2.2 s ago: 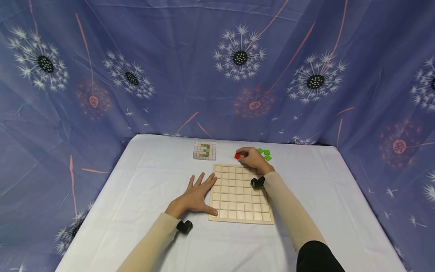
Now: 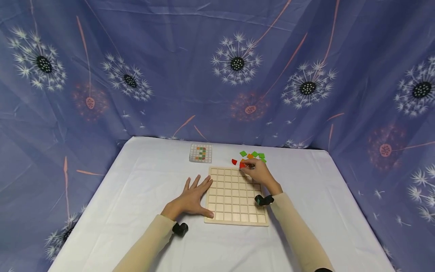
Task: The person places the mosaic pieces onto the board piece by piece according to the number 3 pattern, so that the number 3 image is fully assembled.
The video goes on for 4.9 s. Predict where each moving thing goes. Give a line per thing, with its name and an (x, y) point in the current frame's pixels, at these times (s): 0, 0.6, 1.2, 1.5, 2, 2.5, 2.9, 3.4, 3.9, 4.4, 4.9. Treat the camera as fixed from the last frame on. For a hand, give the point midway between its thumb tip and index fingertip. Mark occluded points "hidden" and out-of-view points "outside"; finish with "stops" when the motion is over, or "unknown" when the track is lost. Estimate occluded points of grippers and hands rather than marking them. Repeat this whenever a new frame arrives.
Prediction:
red quarter-circle tile: (243, 165) (244, 172) (242, 175) (242, 176) stops
right hand: (242, 167) (243, 174) (242, 178) stops

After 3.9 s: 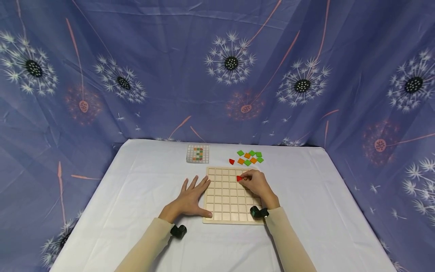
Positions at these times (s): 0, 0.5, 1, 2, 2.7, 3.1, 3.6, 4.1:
right hand: (240, 181) (240, 181) (240, 180) (258, 162) (263, 159) stops

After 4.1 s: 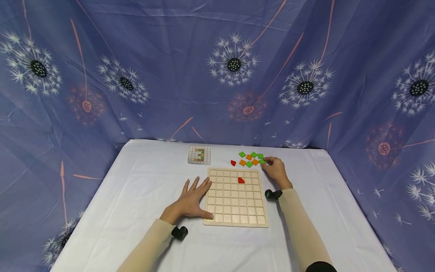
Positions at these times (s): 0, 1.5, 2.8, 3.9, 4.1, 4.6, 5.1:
green square tile: (262, 161) (247, 167) (234, 178) stops
right hand: (264, 162) (246, 168) (235, 179) (234, 181) (235, 180) (238, 179) (242, 178)

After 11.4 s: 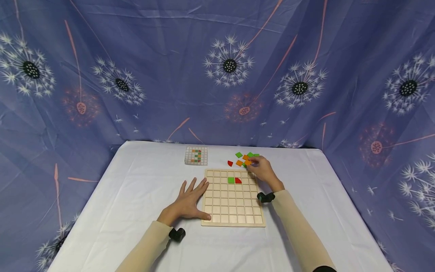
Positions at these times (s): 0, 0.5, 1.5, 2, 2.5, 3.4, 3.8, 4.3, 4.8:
orange square tile: (247, 162) (243, 164) (232, 169) (227, 173) (225, 177) stops
right hand: (248, 164) (243, 165) (232, 170) (227, 174) (226, 179) stops

